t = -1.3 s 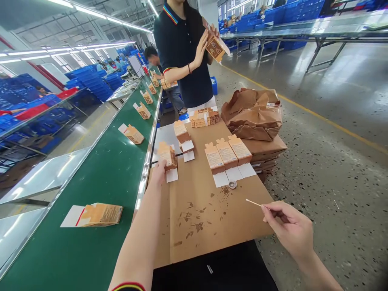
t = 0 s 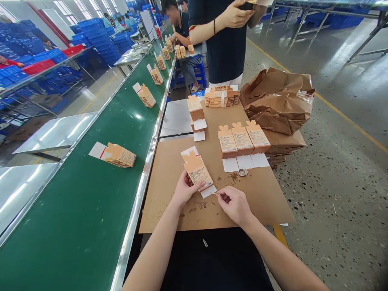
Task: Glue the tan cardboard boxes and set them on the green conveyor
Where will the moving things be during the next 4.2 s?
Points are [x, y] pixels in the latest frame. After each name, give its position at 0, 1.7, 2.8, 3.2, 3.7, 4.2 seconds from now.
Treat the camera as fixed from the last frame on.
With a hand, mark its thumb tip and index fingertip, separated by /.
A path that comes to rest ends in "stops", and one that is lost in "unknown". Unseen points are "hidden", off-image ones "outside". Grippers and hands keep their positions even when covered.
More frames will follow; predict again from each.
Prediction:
cotton glue swab: [218, 194] [230, 190] [268, 187] [248, 174] [220, 195] [232, 194]
tan cardboard box: [198, 170] [89, 208] [102, 180] stops
tan cardboard box: outside outside [216, 133] [202, 172] [201, 171] [206, 178]
left hand: [206, 183]/[196, 172] [120, 206]/[87, 213] [223, 140]/[212, 131] [199, 177]/[197, 172] [203, 178]/[198, 173] [210, 192]/[198, 176]
right hand: [218, 194]/[216, 199] [234, 189]/[233, 198] [274, 188]/[269, 194] [246, 171]/[246, 177] [217, 195]/[216, 201] [235, 193]/[233, 200]

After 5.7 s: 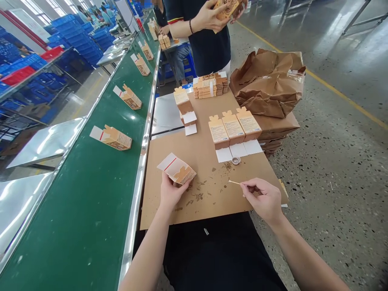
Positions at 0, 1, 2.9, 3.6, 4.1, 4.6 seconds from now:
cotton glue swab: [236, 183] [243, 164] hidden hidden hidden [242, 162]
tan cardboard box: [178, 170] [180, 168] hidden hidden [125, 110] [125, 110]
tan cardboard box: hidden hidden hidden [329, 188] [206, 203] [178, 158]
right hand: [241, 183]/[239, 188] [244, 166]/[243, 171] unknown

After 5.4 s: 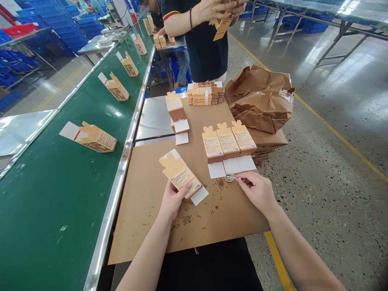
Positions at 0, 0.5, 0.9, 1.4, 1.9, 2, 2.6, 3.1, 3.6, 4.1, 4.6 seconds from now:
cotton glue swab: [236, 179] [212, 196] [215, 193] [230, 199] [233, 200] [233, 200] [216, 199] [246, 199] [255, 194] [235, 177] [206, 202]
tan cardboard box: [181, 175] [181, 176] [183, 178] [194, 190] [81, 221] [47, 231] [51, 222] [90, 141] stops
tan cardboard box: [223, 20] [223, 20] [223, 20] [223, 20] [223, 20] [223, 20] [223, 20] [223, 20] [203, 133] [184, 182] [184, 184]
left hand: [190, 181]/[184, 175] [193, 181]/[184, 174] [198, 188]/[185, 176] [203, 198]/[186, 186] unknown
right hand: [236, 176]/[232, 180] [215, 195]/[211, 201] [220, 193]/[217, 199] [236, 198]/[232, 205] [239, 200]/[238, 207] [237, 200]/[238, 205] [222, 198]/[222, 204] [254, 199]/[250, 207] [263, 195]/[258, 202] [235, 176]/[233, 181] [205, 201]/[203, 206]

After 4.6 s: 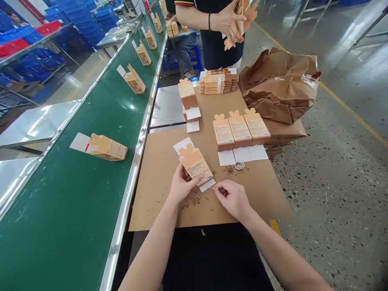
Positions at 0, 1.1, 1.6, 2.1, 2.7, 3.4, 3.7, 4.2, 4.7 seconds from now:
cotton glue swab: [215, 188] [237, 188] [241, 184] [259, 182] [264, 183] [235, 175] [220, 188] [237, 185] [234, 189]
tan cardboard box: [195, 164] [200, 172] [67, 196] [110, 90] stops
tan cardboard box: [223, 132] [223, 132] [223, 132] [223, 132] [217, 134] [196, 163] [197, 165] [205, 175] [178, 175]
left hand: [202, 174]/[192, 165] [205, 185]/[190, 170] [108, 180]/[68, 199] [133, 179]/[119, 180] [218, 135]/[210, 134] [203, 170]/[195, 162] [206, 173]/[195, 163] [211, 188]/[195, 172] [191, 181]/[172, 176]
right hand: [214, 186]/[212, 191] [242, 188]/[238, 195] [247, 183]/[245, 190] [265, 183]/[262, 189] [273, 184]/[267, 191] [238, 175]/[234, 179] [219, 185]/[216, 191] [242, 185]/[239, 192] [240, 189]/[237, 196]

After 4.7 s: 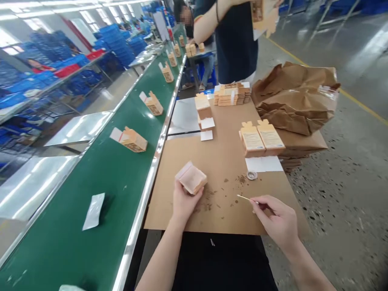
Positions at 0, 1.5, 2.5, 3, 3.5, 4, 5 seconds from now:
cotton glue swab: [245, 198] [287, 212] [258, 176] [224, 200] [238, 199] [240, 203] [251, 194]
tan cardboard box: [192, 179] [158, 110] stops
tan cardboard box: [203, 107] [205, 108] [195, 174] [201, 172] [205, 183] [208, 188] [112, 198]
left hand: [202, 187]/[184, 180] [214, 107]/[206, 109] [197, 178]/[198, 172] [210, 180]/[199, 172] [215, 197]/[197, 184] [219, 196]/[198, 189] [134, 205]/[102, 212]
right hand: [251, 199]/[248, 206] [296, 216]/[289, 222] [259, 175]/[256, 180] [219, 199]/[218, 206] [242, 198]/[239, 206] [244, 202]/[242, 211] [254, 194]/[257, 199]

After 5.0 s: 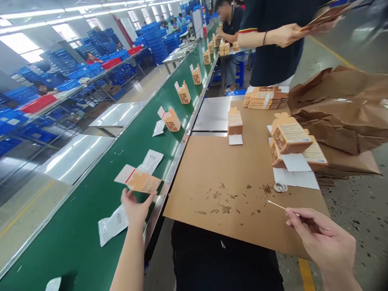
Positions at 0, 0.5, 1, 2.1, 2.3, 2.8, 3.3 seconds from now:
cotton glue swab: [279, 206] [315, 228] [327, 224] [251, 208] [256, 205] [284, 213] [277, 211]
tan cardboard box: [141, 180] [175, 141] stops
tan cardboard box: [290, 135] [290, 135] hidden [235, 174] [236, 176] [235, 191] [182, 180]
left hand: [156, 191]/[129, 191] [256, 131]/[246, 138] unknown
right hand: [283, 208]/[285, 214] [330, 235]/[318, 240] [342, 231]/[328, 236] [250, 206]/[246, 210] [259, 205]/[255, 210] [290, 213]/[283, 220] [284, 215]/[282, 220]

